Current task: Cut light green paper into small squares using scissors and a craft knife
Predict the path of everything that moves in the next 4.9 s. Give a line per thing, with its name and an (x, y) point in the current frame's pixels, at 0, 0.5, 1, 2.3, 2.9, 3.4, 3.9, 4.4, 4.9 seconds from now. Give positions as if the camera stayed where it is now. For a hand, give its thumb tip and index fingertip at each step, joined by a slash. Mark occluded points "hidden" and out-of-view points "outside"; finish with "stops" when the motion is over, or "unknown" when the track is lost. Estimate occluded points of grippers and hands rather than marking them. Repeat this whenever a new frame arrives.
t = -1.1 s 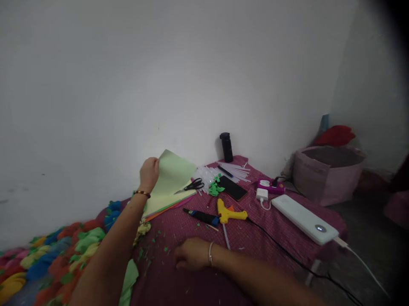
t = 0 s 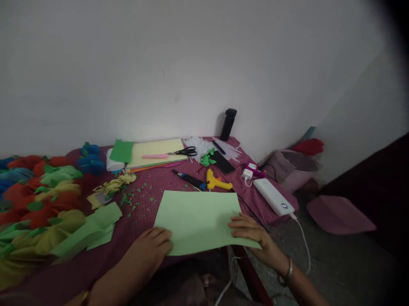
light green paper sheet: (201, 221) (198, 217) (200, 215) (193, 220) (196, 218) (194, 220) (204, 232) (193, 226) (189, 221)
left hand: (166, 250)/(174, 249) (164, 219)/(162, 210) (163, 245)/(162, 213) (154, 227)/(151, 233) (180, 216)/(183, 201) (204, 210)/(201, 203) (209, 215)/(201, 219) (174, 208)/(161, 216) (169, 212)/(161, 219)
right hand: (238, 243)/(230, 237) (236, 212)/(234, 214) (240, 217)/(238, 216) (230, 213)/(231, 213) (229, 210)/(230, 211) (230, 210)/(230, 211) (238, 206)/(234, 209) (211, 182)/(210, 188) (205, 185)/(209, 191)

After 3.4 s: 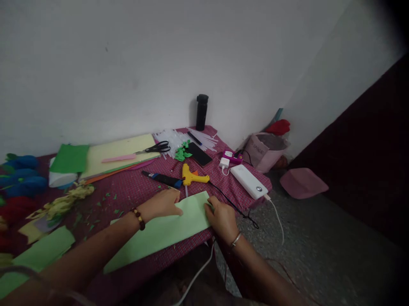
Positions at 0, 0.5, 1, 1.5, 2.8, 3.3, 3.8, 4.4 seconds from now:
light green paper sheet: (163, 229) (161, 242) (138, 235) (137, 233) (67, 261) (100, 226) (113, 234) (112, 223)
left hand: (180, 211)/(176, 204) (178, 221)/(170, 227) (124, 229)/(107, 243) (122, 234)/(114, 243) (125, 179)/(105, 191) (120, 157)/(112, 169) (131, 161)/(123, 173) (145, 180)/(146, 179)
right hand: (207, 205)/(208, 205) (210, 204)/(207, 206) (168, 188)/(172, 193) (166, 190)/(172, 196) (136, 189)/(138, 182) (144, 172)/(149, 172) (154, 163)/(152, 169) (156, 171)/(155, 171)

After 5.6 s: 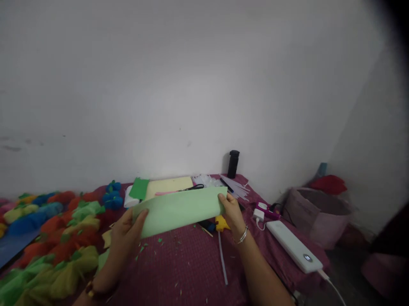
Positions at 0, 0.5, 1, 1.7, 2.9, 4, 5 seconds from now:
light green paper sheet: (182, 210) (186, 209) (185, 211) (183, 216) (192, 225) (188, 216) (192, 214)
left hand: (147, 212)/(148, 214) (144, 208)/(143, 220) (150, 210)/(153, 213) (147, 211)/(148, 218) (163, 231)/(158, 239) (164, 204)/(163, 208) (203, 234)/(205, 232)
right hand: (220, 195)/(217, 193) (221, 196)/(220, 198) (221, 196)/(222, 200) (219, 194)/(219, 190) (188, 212)/(192, 218) (193, 196)/(196, 204) (201, 191)/(203, 199)

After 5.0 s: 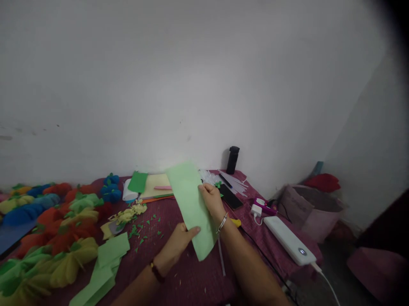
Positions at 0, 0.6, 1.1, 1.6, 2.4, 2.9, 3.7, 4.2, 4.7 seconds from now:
light green paper sheet: (192, 208) (195, 209) (184, 221) (184, 225) (186, 215) (155, 193) (157, 187) (164, 186) (160, 192)
left hand: (203, 228)/(204, 227) (198, 224)/(196, 218) (171, 204)/(171, 200) (137, 194)/(137, 198) (182, 212)/(183, 209) (159, 199)/(158, 198) (190, 215)/(186, 231) (175, 206)/(172, 218) (172, 204)/(171, 216)
right hand: (201, 186)/(203, 194) (202, 186)/(203, 194) (189, 197)/(193, 204) (186, 200)/(191, 207) (190, 196)/(190, 200) (188, 202)/(189, 202) (190, 197)/(191, 197) (190, 197)/(191, 197) (187, 201)/(188, 200)

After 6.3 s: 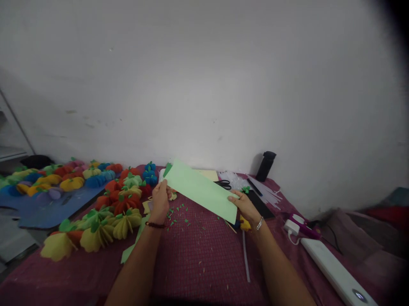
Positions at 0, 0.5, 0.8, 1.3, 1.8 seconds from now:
light green paper sheet: (201, 191) (203, 193) (205, 196) (210, 210) (203, 193)
left hand: (167, 180)/(166, 190) (170, 181)/(169, 188) (167, 184)/(170, 191) (197, 200)/(199, 198) (194, 193)/(195, 195)
right hand: (228, 197)/(229, 196) (231, 198)/(232, 197) (235, 197)/(237, 198) (240, 195)/(239, 196) (228, 197)/(219, 188)

